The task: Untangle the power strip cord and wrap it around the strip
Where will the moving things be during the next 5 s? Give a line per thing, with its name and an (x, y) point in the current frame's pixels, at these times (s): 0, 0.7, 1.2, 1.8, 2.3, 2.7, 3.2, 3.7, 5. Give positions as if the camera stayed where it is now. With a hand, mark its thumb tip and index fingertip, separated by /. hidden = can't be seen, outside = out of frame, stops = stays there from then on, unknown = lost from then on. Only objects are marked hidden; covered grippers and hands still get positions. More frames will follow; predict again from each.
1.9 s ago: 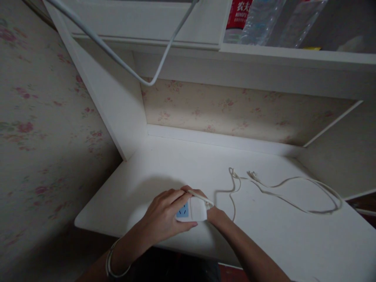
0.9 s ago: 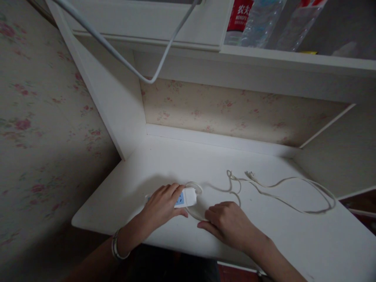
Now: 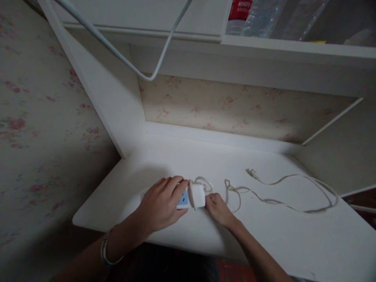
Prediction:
white power strip with cord: (181, 197) (181, 194) (196, 217) (201, 220) (202, 222) (192, 203) (187, 191) (192, 218) (190, 233)
left hand: (182, 204)/(189, 185) (184, 197)/(190, 185) (201, 238)/(202, 209) (210, 243)/(211, 207) (215, 248)/(211, 209) (203, 217)/(198, 192) (193, 198)/(190, 184) (195, 228)/(199, 207) (200, 268)/(197, 222)
right hand: (201, 190)/(203, 207) (197, 208)/(207, 210) (196, 181)/(216, 189) (203, 172)/(213, 189) (199, 172)/(206, 190) (202, 189)/(205, 204) (208, 231)/(208, 227) (212, 224)/(209, 224) (202, 178)/(204, 184)

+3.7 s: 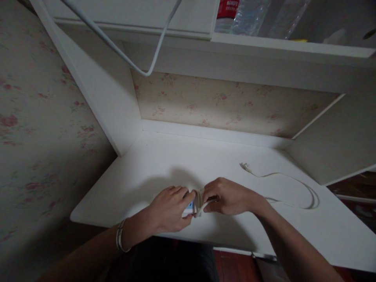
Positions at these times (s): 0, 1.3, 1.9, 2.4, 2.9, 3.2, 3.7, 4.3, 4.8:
white power strip with cord: (188, 207) (186, 220) (181, 190) (178, 176) (173, 173) (180, 177) (187, 202) (199, 227) (201, 226)
left hand: (191, 216)/(195, 198) (195, 248)/(192, 209) (190, 202)/(182, 184) (186, 185)/(180, 163) (182, 174)/(181, 162) (190, 185)/(185, 166) (196, 222)/(193, 195) (212, 251)/(208, 223) (213, 257)/(213, 209)
right hand: (206, 210)/(203, 211) (197, 171)/(199, 177) (188, 196)/(185, 201) (199, 179)/(196, 177) (198, 194)/(193, 186) (199, 192)/(195, 191) (194, 221)/(204, 207) (185, 196)/(207, 200) (183, 184)/(202, 190)

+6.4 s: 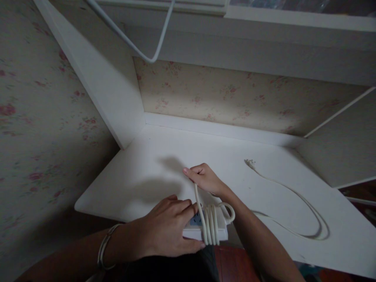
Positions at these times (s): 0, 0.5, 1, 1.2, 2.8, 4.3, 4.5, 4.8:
white power strip with cord: (197, 223) (192, 208) (179, 177) (175, 177) (181, 188) (191, 208) (185, 188) (179, 172)
left hand: (202, 246)/(199, 218) (189, 220)/(192, 198) (176, 184)/(176, 173) (173, 184)/(174, 172) (192, 205)/(183, 178) (189, 220)/(191, 198) (185, 199)/(183, 180) (181, 181)/(175, 169)
right hand: (185, 170)/(201, 180) (196, 176)/(200, 193) (188, 209)/(193, 214) (189, 205)/(194, 209) unknown

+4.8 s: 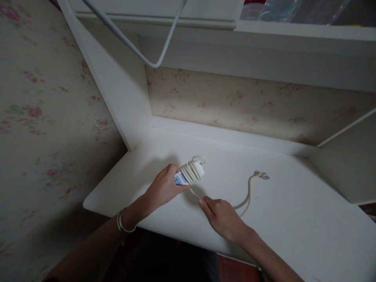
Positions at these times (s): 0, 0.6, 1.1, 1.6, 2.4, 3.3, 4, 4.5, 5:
white power strip with cord: (184, 176) (197, 210) (201, 225) (193, 197) (182, 199) (179, 188) (167, 173) (175, 196) (181, 217)
left hand: (187, 186)/(180, 173) (193, 216)/(200, 203) (193, 237)/(202, 216) (188, 206)/(191, 186) (180, 204)/(183, 194) (177, 199)/(175, 180) (163, 185)/(166, 172) (167, 206)/(177, 195) unknown
right hand: (200, 201)/(203, 212) (191, 190)/(202, 199) (200, 169)/(209, 184) (199, 184)/(202, 199) (184, 186)/(192, 191) (188, 180)/(190, 188) (196, 197)/(185, 193) (183, 182)/(180, 187) (182, 191)/(182, 192)

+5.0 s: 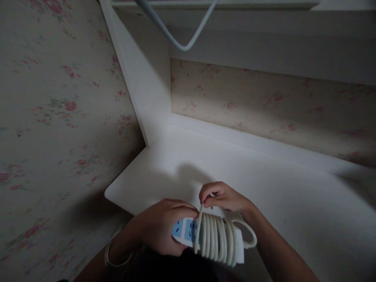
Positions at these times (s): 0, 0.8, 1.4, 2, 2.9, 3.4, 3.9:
white power strip with cord: (203, 236) (207, 223) (202, 190) (231, 195) (305, 186) (310, 187) (317, 188)
right hand: (204, 206)/(203, 205) (206, 205)/(200, 201) (206, 215)/(202, 198) (232, 197)/(227, 193) (307, 183)/(304, 184) unknown

